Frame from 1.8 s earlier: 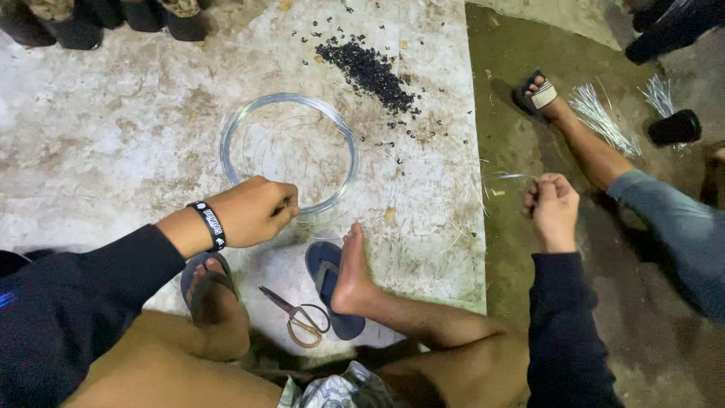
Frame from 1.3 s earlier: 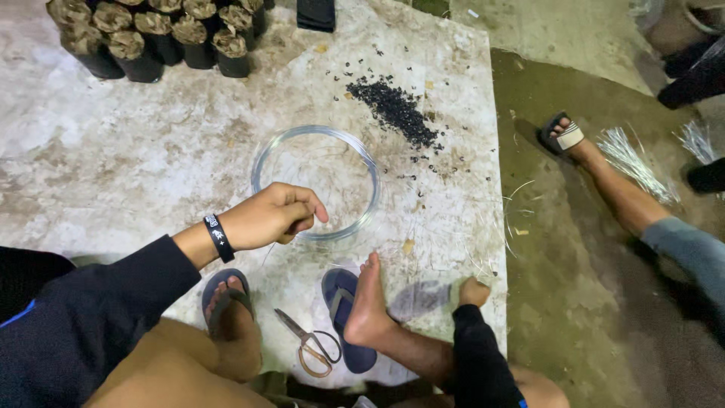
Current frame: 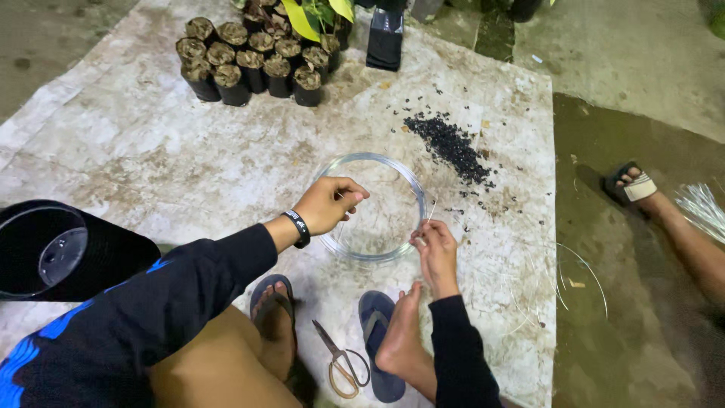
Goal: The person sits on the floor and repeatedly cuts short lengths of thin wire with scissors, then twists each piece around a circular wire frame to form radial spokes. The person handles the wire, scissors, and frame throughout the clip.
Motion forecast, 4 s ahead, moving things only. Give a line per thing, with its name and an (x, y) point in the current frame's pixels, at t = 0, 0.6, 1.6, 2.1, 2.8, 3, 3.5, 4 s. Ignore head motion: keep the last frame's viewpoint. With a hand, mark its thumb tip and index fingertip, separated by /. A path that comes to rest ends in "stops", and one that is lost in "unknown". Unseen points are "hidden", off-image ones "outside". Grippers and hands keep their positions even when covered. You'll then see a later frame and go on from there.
bunch of thin silver wire lengths: (428, 220) (347, 220) (329, 225) (329, 226) (331, 223) (337, 222) stops
left hand: (360, 196)/(366, 198) (356, 188)/(356, 189) (346, 177)/(346, 181) (343, 177)/(341, 180) (345, 177)/(345, 181) (350, 182)/(350, 185) (358, 184)/(356, 188) (359, 183)/(358, 187)
right hand: (427, 226)/(425, 223) (361, 258)/(358, 252) (316, 276)/(314, 271) (310, 284)/(310, 278) (303, 300)/(303, 291) (309, 293)/(309, 284) (320, 275)/(317, 275) (308, 296)/(307, 296)

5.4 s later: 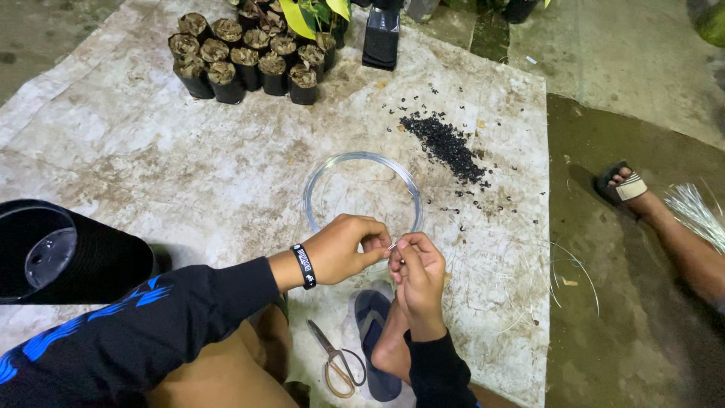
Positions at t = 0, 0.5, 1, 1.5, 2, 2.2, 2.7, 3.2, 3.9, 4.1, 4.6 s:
bunch of thin silver wire lengths: (392, 246) (393, 248) (397, 248) (396, 240) (395, 246) (398, 249) (403, 258) (401, 262) (404, 254) stops
left hand: (385, 254)/(383, 247) (384, 256)/(384, 251) (389, 255)/(388, 262) (383, 248)/(379, 260) (389, 251)/(397, 252) (389, 257)/(391, 256) (386, 269)/(383, 267) (383, 271)/(381, 269) (386, 262)/(382, 263) (387, 265)/(382, 266) (394, 257)/(397, 259)
right hand: (403, 243)/(401, 244) (404, 242)/(402, 243) (411, 239)/(411, 241) (424, 233)/(416, 232) (403, 248)/(392, 240) (413, 248)/(405, 246) (434, 254)/(428, 252) (447, 254)/(438, 253) (433, 248)/(439, 237) (433, 247)/(441, 231) (410, 247)/(425, 228)

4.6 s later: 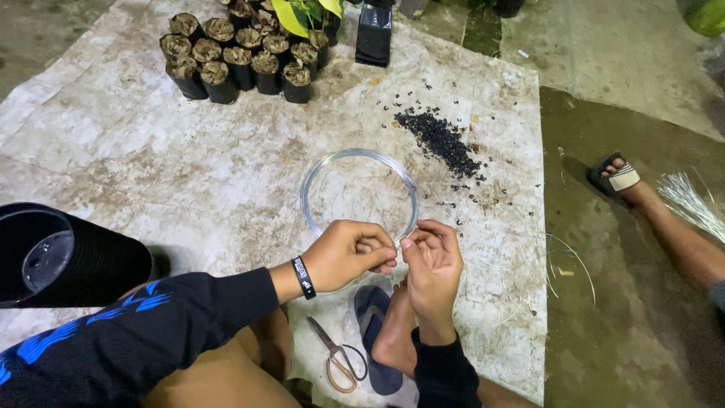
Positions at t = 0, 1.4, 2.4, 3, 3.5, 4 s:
right hand: (406, 243)/(420, 224) (409, 238)/(406, 238) (401, 238)/(402, 234) (402, 240)/(406, 234) stops

